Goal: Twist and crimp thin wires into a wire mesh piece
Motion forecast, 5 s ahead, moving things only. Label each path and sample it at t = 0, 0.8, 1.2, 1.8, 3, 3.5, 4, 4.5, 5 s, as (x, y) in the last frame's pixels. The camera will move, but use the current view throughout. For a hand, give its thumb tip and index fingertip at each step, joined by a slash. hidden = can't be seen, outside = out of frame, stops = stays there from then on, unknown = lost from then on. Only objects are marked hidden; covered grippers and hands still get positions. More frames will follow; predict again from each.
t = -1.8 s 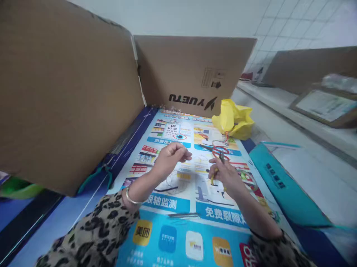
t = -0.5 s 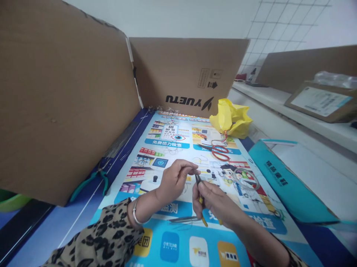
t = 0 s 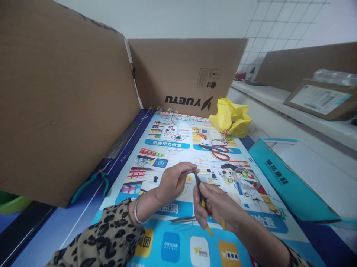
yellow-handled pliers: (204, 197) (205, 198) (203, 196) (205, 187) (201, 188) (192, 154) (189, 153) stops
thin twisted wire piece: (195, 171) (194, 171) (195, 173) (193, 172) (193, 170) (186, 141) (182, 144) stops
left hand: (188, 172)/(196, 167) (188, 175)/(196, 172) (191, 174)/(199, 170) (192, 167)/(190, 169) (189, 173)/(195, 172) (184, 140)/(185, 140) (181, 139)/(179, 140) (179, 137)/(177, 138) (182, 141)/(182, 142)
right hand: (200, 183)/(197, 200) (200, 183)/(197, 200) (198, 183)/(196, 198) (197, 184)/(200, 192) (197, 183)/(197, 196) (186, 150)/(189, 161) (184, 152)/(187, 157) (185, 154)/(189, 157) (184, 151)/(187, 160)

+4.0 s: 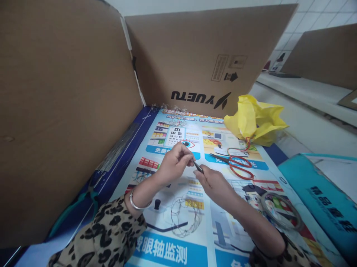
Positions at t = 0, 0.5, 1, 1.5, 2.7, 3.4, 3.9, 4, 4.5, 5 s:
thin twisted wire piece: (193, 161) (192, 162) (194, 162) (194, 160) (192, 172) (195, 163) (195, 163) (195, 163) (195, 165) (191, 169)
left hand: (192, 155)/(189, 157) (190, 153)/(187, 155) (193, 159)/(194, 160) (193, 160)/(194, 160) (197, 166)/(189, 163) (194, 158)/(188, 158) (196, 160)/(190, 160) (196, 160)/(190, 161) (197, 162)/(191, 161) (196, 166)/(192, 164)
right hand: (195, 171)/(198, 177) (197, 172)/(200, 176) (196, 172)/(200, 185) (196, 172)/(200, 183) (195, 180)/(198, 183) (197, 174)/(199, 189) (197, 173)/(199, 186) (197, 173)/(199, 186) (195, 174)/(197, 184) (193, 179)/(197, 184)

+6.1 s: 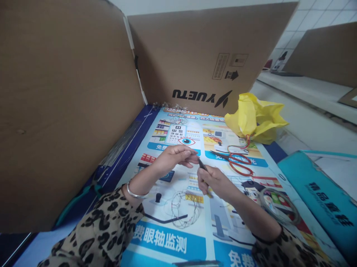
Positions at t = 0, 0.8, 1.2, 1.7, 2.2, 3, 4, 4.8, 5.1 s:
yellow-handled pliers: (204, 171) (203, 170) (202, 169) (202, 168) (202, 170) (200, 168) (200, 168) (195, 186) (207, 165)
thin twisted wire piece: (197, 157) (195, 158) (194, 159) (195, 158) (192, 159) (193, 159) (192, 158) (182, 158) (185, 158)
left hand: (193, 152)/(197, 154) (193, 153)/(193, 155) (195, 155)/(195, 158) (195, 156)/(195, 159) (189, 160)/(192, 165) (189, 160)/(191, 163) (189, 159)/(192, 162) (178, 154)/(183, 158) (181, 156)/(181, 159)
right hand: (199, 169)/(203, 182) (197, 169)/(201, 179) (197, 169)/(201, 179) (196, 169)/(201, 178) (196, 170)/(203, 178) (196, 168)/(197, 174) (195, 168)/(197, 173) (191, 186)/(198, 186) (200, 163)/(203, 175)

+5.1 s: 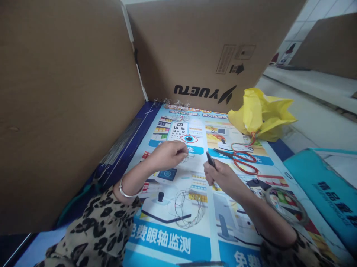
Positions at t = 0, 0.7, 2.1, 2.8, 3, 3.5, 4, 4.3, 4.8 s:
thin twisted wire piece: (188, 156) (190, 168) (194, 155) (196, 160) (196, 160) (196, 161) (196, 163) stops
left hand: (184, 154)/(184, 157) (184, 158)/(181, 163) (192, 145)/(193, 151) (196, 150)/(197, 157) (196, 151)/(197, 157) (197, 151)/(196, 158) (197, 151)/(194, 158) (201, 161)/(200, 162) (199, 159)/(195, 160)
right hand: (204, 161)/(208, 173) (195, 169)/(197, 169) (206, 165)/(209, 162) (206, 167)/(212, 160) (207, 166)/(211, 159) (207, 166)/(212, 160) (209, 165)/(215, 164) (210, 166)/(216, 167) (213, 164)/(219, 168)

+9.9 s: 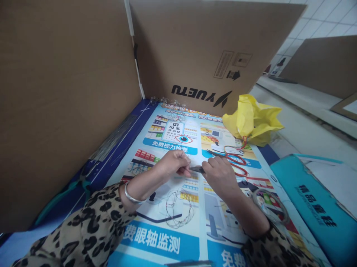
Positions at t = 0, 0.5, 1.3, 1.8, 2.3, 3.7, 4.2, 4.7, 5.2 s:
thin twisted wire piece: (189, 168) (189, 167) (188, 167) (188, 165) (188, 165) (191, 166) (189, 169) (193, 166) (188, 158)
left hand: (191, 161)/(188, 164) (192, 162)/(189, 164) (190, 161)/(187, 162) (191, 160)/(188, 161) (190, 160)/(188, 160) (194, 158)/(189, 161) (193, 165)/(191, 169) (191, 162)/(195, 168) (188, 153)/(188, 157)
right hand: (205, 167)/(206, 171) (195, 173)/(206, 178) (204, 169)/(206, 170) (205, 167)/(206, 170) (204, 165)/(206, 169) (205, 165)/(210, 170) (203, 171)/(207, 173) (204, 170)/(209, 173) (199, 169)/(202, 172)

